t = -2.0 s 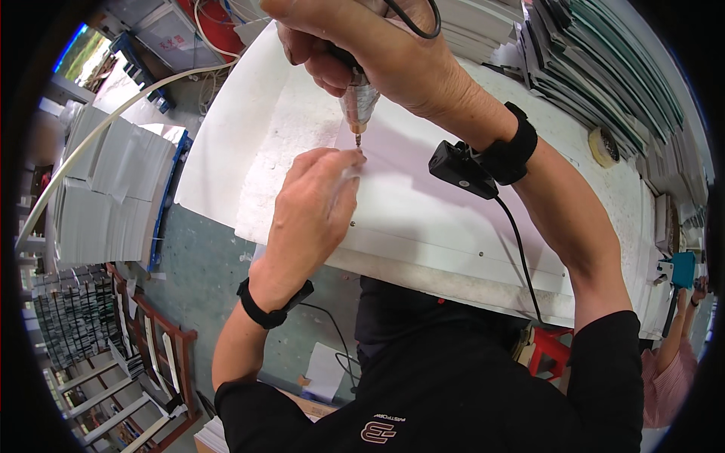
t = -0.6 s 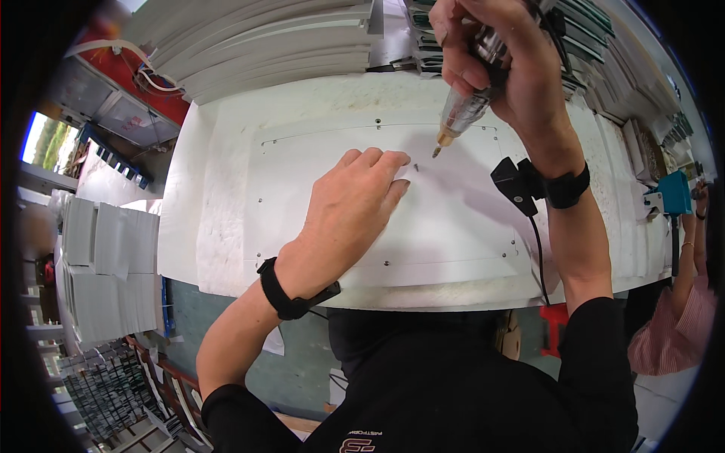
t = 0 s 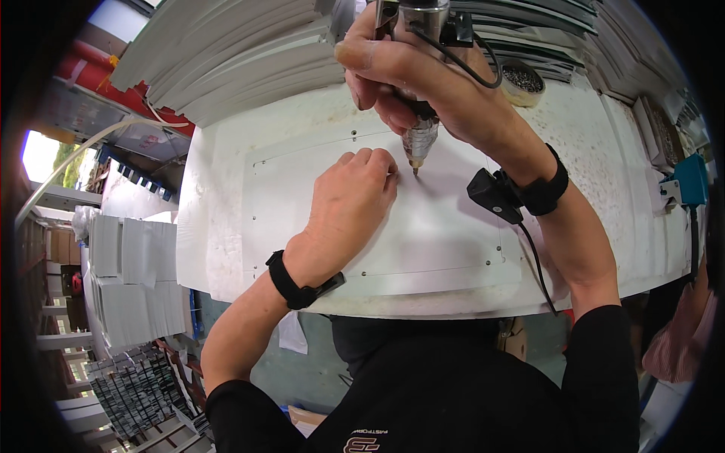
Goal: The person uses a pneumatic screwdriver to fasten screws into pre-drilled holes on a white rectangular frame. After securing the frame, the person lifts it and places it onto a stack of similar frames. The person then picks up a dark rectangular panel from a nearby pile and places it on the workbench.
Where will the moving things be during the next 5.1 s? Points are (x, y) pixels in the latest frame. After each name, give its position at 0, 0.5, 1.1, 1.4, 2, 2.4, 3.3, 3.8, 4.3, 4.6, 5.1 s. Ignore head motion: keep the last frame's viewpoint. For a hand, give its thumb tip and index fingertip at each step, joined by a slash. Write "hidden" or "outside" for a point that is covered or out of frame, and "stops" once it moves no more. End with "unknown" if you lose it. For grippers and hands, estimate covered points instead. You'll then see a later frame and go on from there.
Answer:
pneumatic screwdriver: (421, 85) (442, 84) (367, 114) (343, 118) (185, 140) (195, 138) (192, 157) (176, 186) (223, 182) (218, 172) (218, 172)
small metal screw: (381, 194) (367, 212) (345, 230) (343, 232) (243, 182) (252, 173) (256, 176) hidden hidden hidden hidden
white framed mirror with backing: (365, 204) (365, 204) (365, 204) (365, 204) (365, 204) (365, 204) (365, 204) (365, 204) (365, 204) (365, 204) (402, 210)
left hand: (389, 180)/(387, 172) (360, 222)/(359, 212) (328, 235)/(330, 220) (323, 236)/(327, 221) (251, 190)/(250, 174) (250, 188)/(252, 166) (248, 221)/(247, 191) (257, 222)/(263, 193) (272, 226)/(274, 200) (272, 232)/(272, 196) (295, 248)/(295, 209)
right hand: (348, 44)/(361, 72) outside/(412, 13) outside/(307, 25) outside/(280, 42) (120, 117)/(140, 128) (144, 123)/(158, 131) (147, 163)/(167, 165) (174, 210)/(172, 193) (230, 190)/(211, 183) (306, 118)/(292, 93) (513, 243)/(540, 206)

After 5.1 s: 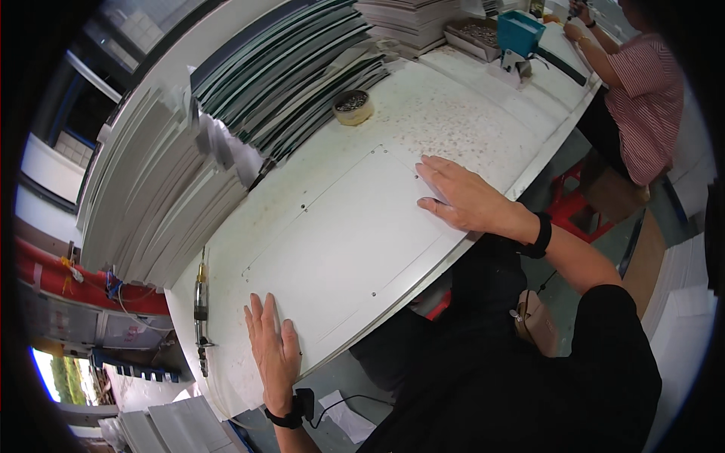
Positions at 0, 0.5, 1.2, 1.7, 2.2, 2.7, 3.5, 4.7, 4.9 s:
white framed mirror with backing: (340, 247) (456, 230) (611, 276) (612, 289) (648, 304) (664, 354) (669, 335) (671, 354) (671, 354)
left hand: (287, 324)/(270, 297) (355, 285)/(317, 252) (528, 223)/(512, 203) (577, 249)/(576, 257) (631, 286)/(627, 286) (656, 336)/(653, 338) (658, 316)/(655, 317) (652, 361)/(649, 361) (646, 427)/(644, 426)
right hand: (428, 205)/(426, 167) (529, 215)/(536, 215) (637, 316)/(631, 314) (620, 325)/(625, 327) (630, 382)/(628, 380) (626, 411)/(611, 405) (644, 372)/(638, 364) (635, 385)/(628, 388) (629, 421)/(624, 421)

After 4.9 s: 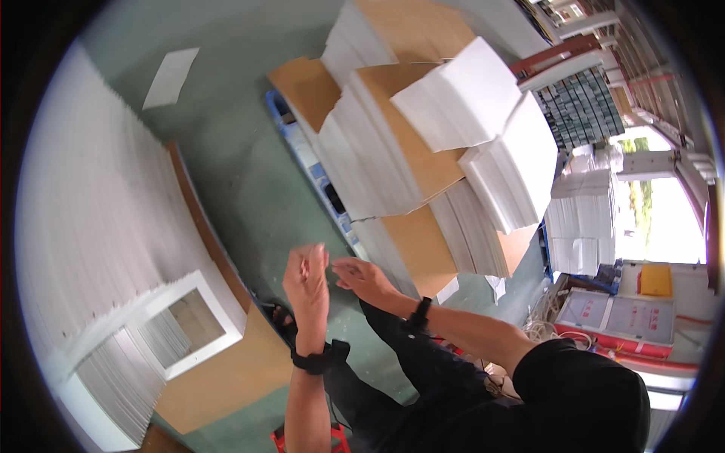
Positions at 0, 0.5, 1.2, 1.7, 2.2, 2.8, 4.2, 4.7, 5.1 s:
small white foam sheet: (459, 96) (482, 90) (514, 84) (530, 106) (428, 189) (197, 333) (186, 337) stops
large white foam sheet: (527, 153) (527, 153) (527, 153) (527, 153) (527, 153) (527, 153) (527, 153) (529, 156) (547, 163)
bunch of thin white foam sheets: hidden (491, 100) (452, 88) (467, 92) (459, 94) stops
left hand: (318, 249)/(319, 252) (455, 92)/(437, 68) (455, 108)/(430, 85) (457, 113)/(438, 100) (399, 238)/(382, 217) (206, 349)/(212, 351) (520, 214)/(517, 189) (503, 163)/(502, 135) (526, 172)/(525, 144)
right hand: (340, 270)/(336, 264) (501, 143)/(486, 148) (524, 150)/(517, 153) (543, 167)/(536, 168) (502, 257)/(503, 255) (396, 336)/(385, 325) (534, 250)/(536, 240) (539, 222)/(536, 214) (560, 226)/(553, 219)

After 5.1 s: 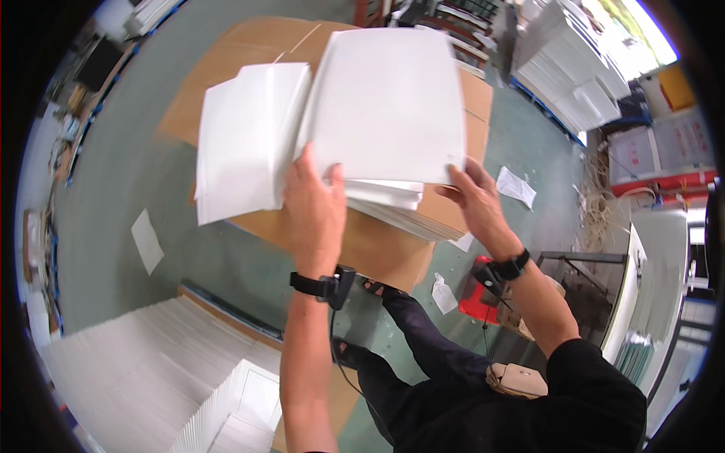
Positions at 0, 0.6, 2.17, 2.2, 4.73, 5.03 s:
large white foam sheet: (387, 106) (365, 272) (267, 383) (267, 382) hidden hidden
left hand: (340, 169)/(311, 147) (345, 362)/(339, 351) (283, 395)/(287, 400) (284, 395)/(288, 400) (623, 298)/(622, 290) (666, 318)/(668, 307)
right hand: (457, 170)/(448, 162) (446, 298)/(440, 291) (392, 345)/(387, 336) (392, 345)/(386, 335) (583, 430)/(587, 425) (594, 416)/(597, 412)

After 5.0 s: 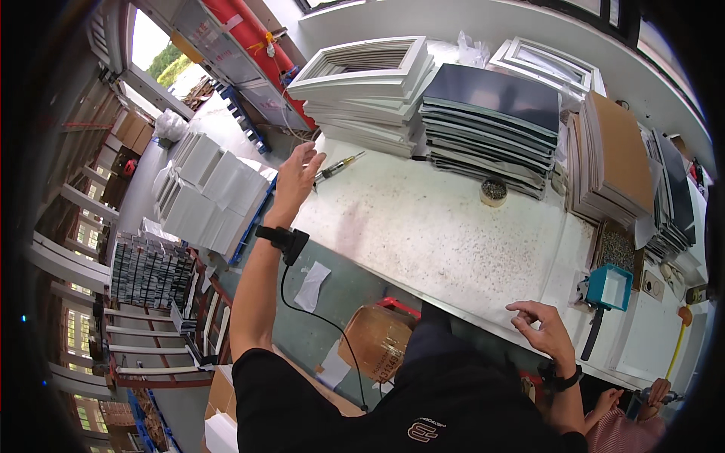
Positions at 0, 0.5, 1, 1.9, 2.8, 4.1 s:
empty white rectangular frame: (360, 63) (373, 53) (392, 78) (405, 212) (421, 196) (421, 196)
left hand: (322, 155)/(312, 146) (365, 80)/(361, 73) (374, 164)/(375, 128) (398, 262)/(404, 245) (442, 104)/(431, 89) (450, 115)/(448, 104)
right hand: (515, 321)/(511, 309) (488, 256)/(486, 246) (529, 249)/(524, 244) (550, 243)/(543, 238) (567, 132)/(566, 136) (573, 122)/(574, 132)

